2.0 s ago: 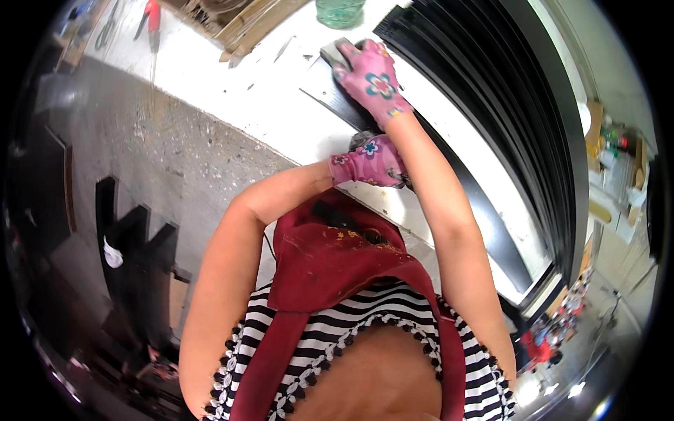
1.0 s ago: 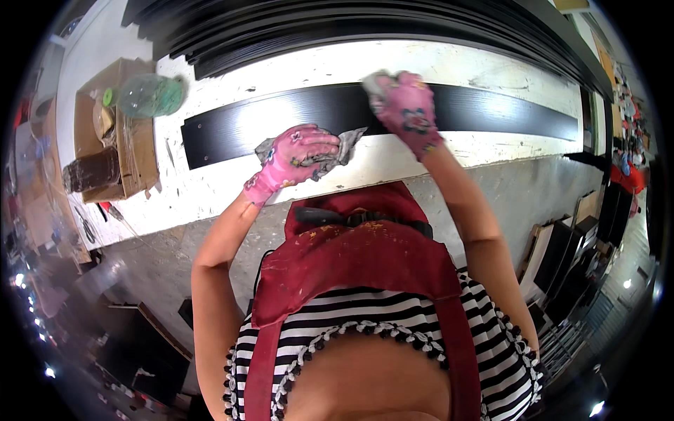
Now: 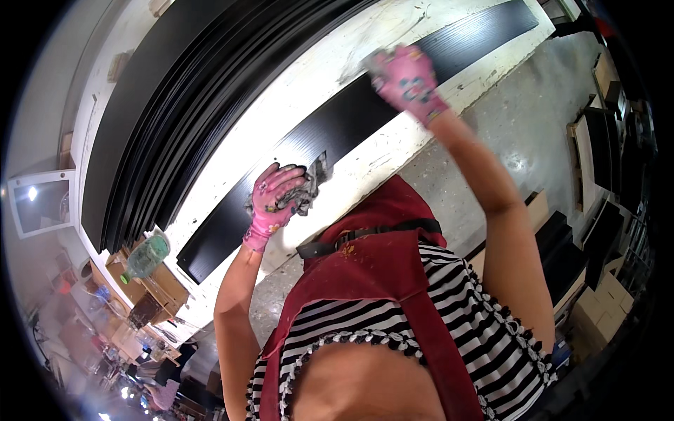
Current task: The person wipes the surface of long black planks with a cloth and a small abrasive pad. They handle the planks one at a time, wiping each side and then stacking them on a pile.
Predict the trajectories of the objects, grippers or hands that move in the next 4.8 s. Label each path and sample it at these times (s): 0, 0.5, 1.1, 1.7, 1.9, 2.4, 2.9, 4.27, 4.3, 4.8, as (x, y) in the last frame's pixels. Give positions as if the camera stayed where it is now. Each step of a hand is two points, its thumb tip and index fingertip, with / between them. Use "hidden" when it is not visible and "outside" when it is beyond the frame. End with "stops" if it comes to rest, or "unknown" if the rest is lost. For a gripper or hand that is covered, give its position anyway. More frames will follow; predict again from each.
crumpled grey cloth: (303, 189) (336, 153) (370, 112) (398, 66) (400, 67) (396, 66) (394, 67) (390, 68) stops
small grey abrasive pad: (375, 63) (403, 46) (425, 33) (459, 13) outside outside (472, 12) outside (518, 1) (538, 26)
left hand: (295, 200)/(304, 181) (320, 162)/(333, 136) (358, 114)/(372, 89) (383, 70)/(384, 41) (386, 70)/(386, 43) (392, 69)/(381, 47) (389, 69)/(378, 49) (389, 68)/(372, 52) stops
right hand: (378, 76)/(374, 67) (408, 58)/(407, 54) (427, 44)/(427, 40) (461, 24)/(460, 16) (503, 4)/(503, 2) (512, 2)/outside (478, 23)/(476, 17) (520, 4)/outside (521, 5)/outside (538, 31)/(540, 22)

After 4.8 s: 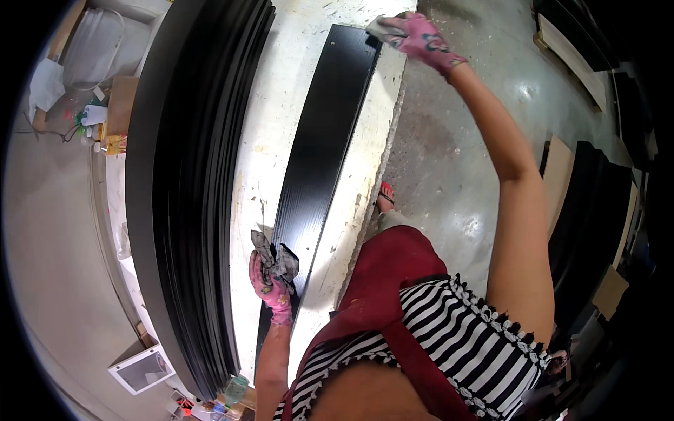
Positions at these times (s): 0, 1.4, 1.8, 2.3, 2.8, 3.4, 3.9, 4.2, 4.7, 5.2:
crumpled grey cloth: (276, 260) (276, 257) (279, 257) (281, 253) (258, 289) (257, 294) (257, 299) stops
small grey abrasive pad: (383, 29) (370, 54) (330, 205) (318, 265) (308, 293) (331, 193) (371, 58) (364, 76) (373, 48) (341, 162)
left hand: (274, 270)/(258, 255) (272, 268)/(258, 254) (272, 268)/(260, 253) (275, 265)/(261, 250) (256, 301)/(242, 293) (256, 305)/(243, 294) (255, 310)/(242, 297) (255, 312)/(240, 300) unknown
right hand: (388, 38)/(382, 19) (374, 66)/(373, 43) (344, 226)/(332, 206) (331, 275)/(321, 262) (324, 303)/(305, 296) (335, 210)/(331, 189) (374, 70)/(375, 46) (367, 89)/(368, 66) (374, 59)/(376, 37) (349, 184)/(345, 160)

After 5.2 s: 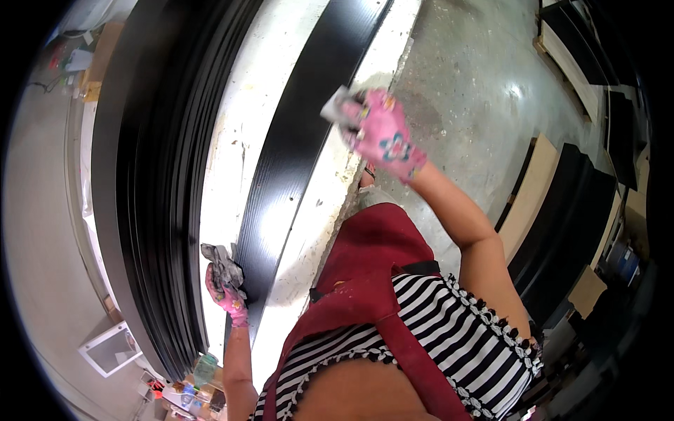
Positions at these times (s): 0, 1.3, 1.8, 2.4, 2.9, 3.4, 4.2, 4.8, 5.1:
crumpled grey cloth: (223, 268) (221, 275) (221, 275) (221, 274) (223, 272) (226, 267) (231, 252) stops
small grey abrasive pad: (339, 107) (368, 58) (367, 55) (375, 41) (351, 88) (310, 198) (300, 220) (294, 237) (292, 241)
left hand: (224, 282)/(210, 268) (223, 286)/(209, 276) (221, 286)/(210, 276) (222, 286)/(210, 274) (223, 285)/(211, 273) (225, 281)/(211, 268) (227, 265)/(211, 256) stops
right hand: (344, 132)/(343, 106) (376, 74)/(375, 44) (374, 69)/(372, 42) (382, 53)/(375, 28) (358, 106)/(351, 68) (322, 221)/(309, 185) (313, 230)/(295, 206) (306, 245)/(279, 232) (304, 249)/(286, 236)

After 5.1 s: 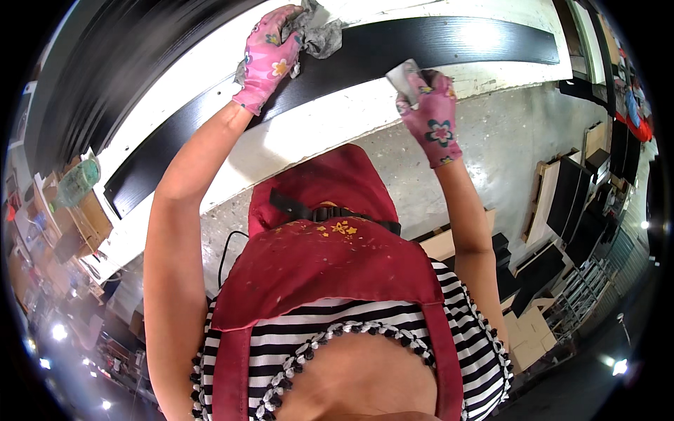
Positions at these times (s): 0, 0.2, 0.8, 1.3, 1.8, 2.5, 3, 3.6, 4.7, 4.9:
crumpled grey cloth: (316, 32) (317, 32) (316, 33) (319, 36) (317, 36) (316, 34) (204, 81) (208, 94) (138, 197) (142, 193)
small grey abrasive pad: (404, 79) (377, 82) (397, 78) (384, 91) (383, 92) (340, 111) (395, 83) (367, 87) (181, 170) (207, 157)
left hand: (298, 33)/(299, 11) (298, 33)/(300, 12) (295, 32)/(297, 10) (299, 33)/(300, 11) (298, 32)/(298, 12) (298, 30)/(297, 11) (181, 90)/(161, 74) (200, 101)/(182, 86) (118, 184)/(112, 172) (123, 185)/(111, 176)
right hand: (403, 95)/(407, 70) (376, 104)/(372, 74) (398, 99)/(394, 69) (399, 110)/(380, 91) (398, 110)/(378, 91) (347, 132)/(337, 117) (411, 98)/(390, 75) (390, 97)/(362, 84) (199, 168)/(175, 169) (230, 156)/(200, 157)

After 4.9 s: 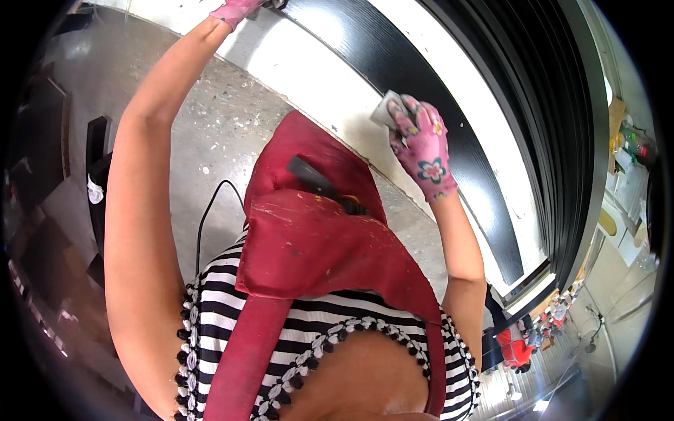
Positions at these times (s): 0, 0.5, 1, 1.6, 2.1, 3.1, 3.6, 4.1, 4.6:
crumpled grey cloth: (272, 4) (277, 4) (287, 3) (288, 6) hidden hidden hidden hidden hidden
small grey abrasive pad: (388, 109) (355, 78) (352, 73) (374, 96) (387, 107) (352, 77) (390, 113) (389, 112) (407, 100)
right hand: (395, 134)/(390, 104) (366, 99)/(355, 69) (366, 94)/(354, 63) (390, 115)/(378, 87) (400, 128)/(392, 94) (367, 94)/(356, 63) (404, 135)/(397, 102) (401, 133)/(396, 100) (410, 122)/(407, 93)

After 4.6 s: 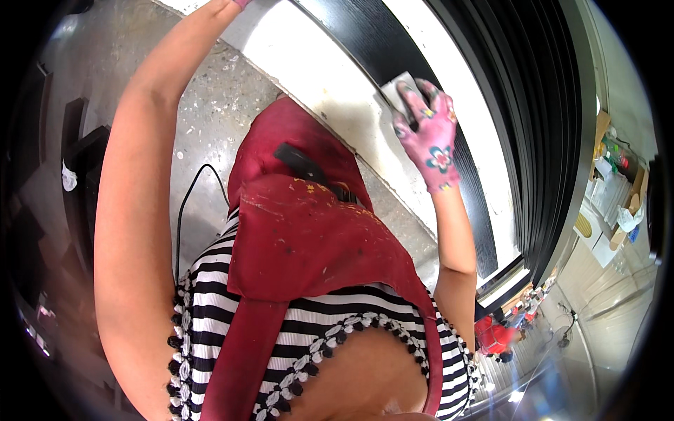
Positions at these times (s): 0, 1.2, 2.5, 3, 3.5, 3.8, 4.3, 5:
crumpled grey cloth: hidden hidden hidden outside outside outside (452, 166) (380, 64)
small grey abrasive pad: (400, 93) (375, 68) (414, 131) (427, 143) (350, 57) (422, 163) (490, 171) (486, 168)
left hand: outside outside outside outside outside outside (438, 156)/(464, 157) (365, 71)/(386, 46)
right hand: (401, 115)/(401, 85) (373, 93)/(372, 65) (406, 150)/(411, 125) (422, 159)/(434, 138) (347, 87)/(346, 65) (411, 181)/(418, 165) (490, 174)/(503, 173) (489, 171)/(498, 171)

